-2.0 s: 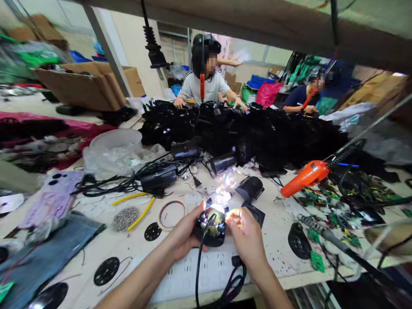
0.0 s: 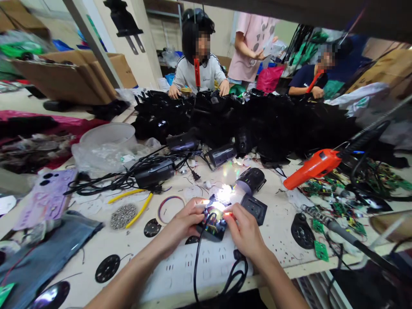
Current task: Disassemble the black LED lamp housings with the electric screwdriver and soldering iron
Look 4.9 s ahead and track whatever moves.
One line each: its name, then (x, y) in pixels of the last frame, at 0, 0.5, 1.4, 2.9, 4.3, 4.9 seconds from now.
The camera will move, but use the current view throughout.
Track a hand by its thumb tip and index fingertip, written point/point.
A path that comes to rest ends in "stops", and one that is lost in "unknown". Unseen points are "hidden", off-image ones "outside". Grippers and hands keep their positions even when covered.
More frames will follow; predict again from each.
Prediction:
black LED lamp housing with power cord: (214, 221) (215, 213) (216, 213) (215, 212) (216, 210) (217, 209)
left hand: (208, 214)/(210, 204) (204, 213)/(210, 208) (205, 211)/(210, 206) (213, 201)/(208, 200) (210, 197)/(211, 199) (211, 198)/(214, 199)
right hand: (229, 214)/(224, 219) (228, 210)/(225, 218) (227, 207)/(226, 212) (227, 209)/(227, 219) (226, 216)/(227, 227) (231, 219)/(228, 229)

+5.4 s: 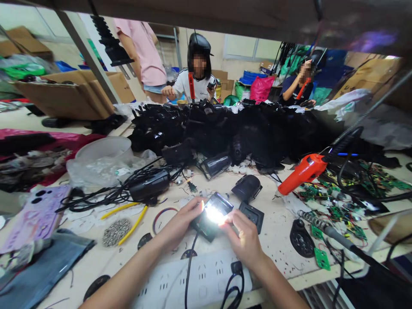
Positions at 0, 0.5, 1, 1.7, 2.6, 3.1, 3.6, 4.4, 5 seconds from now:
black LED lamp housing with power cord: (212, 217) (210, 223) (212, 226) (216, 247) outside outside outside outside outside
left hand: (206, 205)/(210, 205) (204, 201)/(219, 213) (208, 203)/(213, 203) (212, 217)/(228, 230) outside outside outside outside outside
right hand: (224, 222)/(224, 230) (226, 212)/(227, 224) (225, 213)/(229, 227) (280, 243)/(275, 252) outside outside outside stops

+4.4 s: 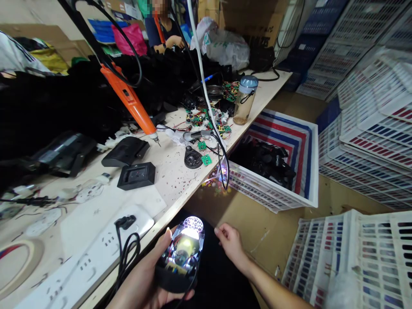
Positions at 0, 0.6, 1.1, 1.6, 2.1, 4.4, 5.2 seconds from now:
black LED lamp housing with power cord: (180, 257) (177, 258) (177, 259) (178, 259) (177, 259) outside outside
left hand: (183, 232)/(187, 228) (180, 235)/(183, 234) (182, 234)/(185, 235) (182, 234)/(186, 237) (182, 234)/(186, 238) outside outside
right hand: (215, 228)/(218, 238) (216, 228)/(219, 237) (215, 228)/(219, 237) (215, 228)/(219, 237) (213, 226)/(218, 237) outside/(54, 258) (31, 241)/(33, 258)

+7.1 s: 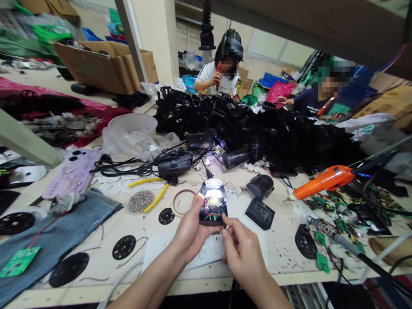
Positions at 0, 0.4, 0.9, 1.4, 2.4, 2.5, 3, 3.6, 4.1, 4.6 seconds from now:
black LED lamp housing with power cord: (213, 203) (215, 204) (216, 204) (217, 204) (218, 205) (219, 206) (219, 204) (219, 203) (221, 204) (220, 210)
left hand: (204, 195)/(211, 193) (209, 197)/(208, 186) (210, 198)/(207, 186) (210, 198)/(207, 185) (213, 205)/(208, 186) (215, 205)/(208, 187) (215, 205)/(205, 186) (216, 202)/(211, 185) (219, 201)/(217, 186) (210, 198)/(223, 199)
right hand: (226, 230)/(219, 221) (228, 226)/(220, 222) (234, 224)/(225, 223) (238, 221)/(230, 220) (243, 220)/(232, 220) (242, 219)/(234, 221) (234, 219)/(232, 222) (235, 231)/(225, 224) (235, 232)/(228, 225) (233, 236)/(227, 233)

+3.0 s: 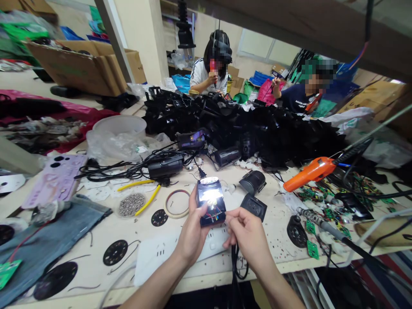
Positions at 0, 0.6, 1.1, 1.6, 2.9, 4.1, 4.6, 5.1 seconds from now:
black LED lamp housing with power cord: (211, 202) (211, 201) (214, 202) (212, 208) (215, 209) (213, 207) (216, 210) (217, 210)
black curved lamp cover with vent slots: (252, 182) (252, 182) (252, 182) (252, 182) (252, 180) (215, 200) (218, 204) (219, 204)
left hand: (207, 203)/(197, 185) (208, 200)/(203, 184) (211, 199)/(209, 185) (203, 197)/(215, 197) (206, 198)/(219, 205) (201, 195)/(218, 200) (203, 193)/(222, 199) (201, 192)/(222, 198)
right hand: (226, 216)/(225, 219) (227, 227)/(218, 221) (228, 229)/(221, 222) (225, 232)/(220, 230) (249, 181)/(255, 170) (216, 224)/(215, 187) (221, 220)/(218, 187) (220, 222)/(217, 188)

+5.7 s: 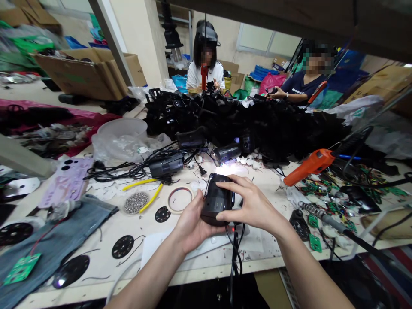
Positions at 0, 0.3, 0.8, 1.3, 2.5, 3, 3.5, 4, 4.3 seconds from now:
black LED lamp housing with power cord: (216, 205) (217, 205) (216, 207) (214, 206) (210, 197) (213, 197) (260, 263) outside outside
black curved lamp cover with vent slots: (218, 199) (218, 199) (217, 202) (214, 200) (210, 192) (212, 192) (260, 259) outside outside
left hand: (203, 188)/(222, 194) (203, 188)/(223, 193) (212, 191)/(222, 194) (213, 201)/(218, 201) (208, 193)/(217, 192) (213, 199)/(213, 194) (282, 288)/(256, 224) outside/(286, 282) outside/(286, 287)
right hand: (219, 216)/(217, 183) (219, 216)/(217, 184) (218, 218)/(216, 185) (231, 181)/(229, 169) (232, 179)/(231, 176) (210, 218)/(223, 203) (269, 267)/(283, 246) outside outside

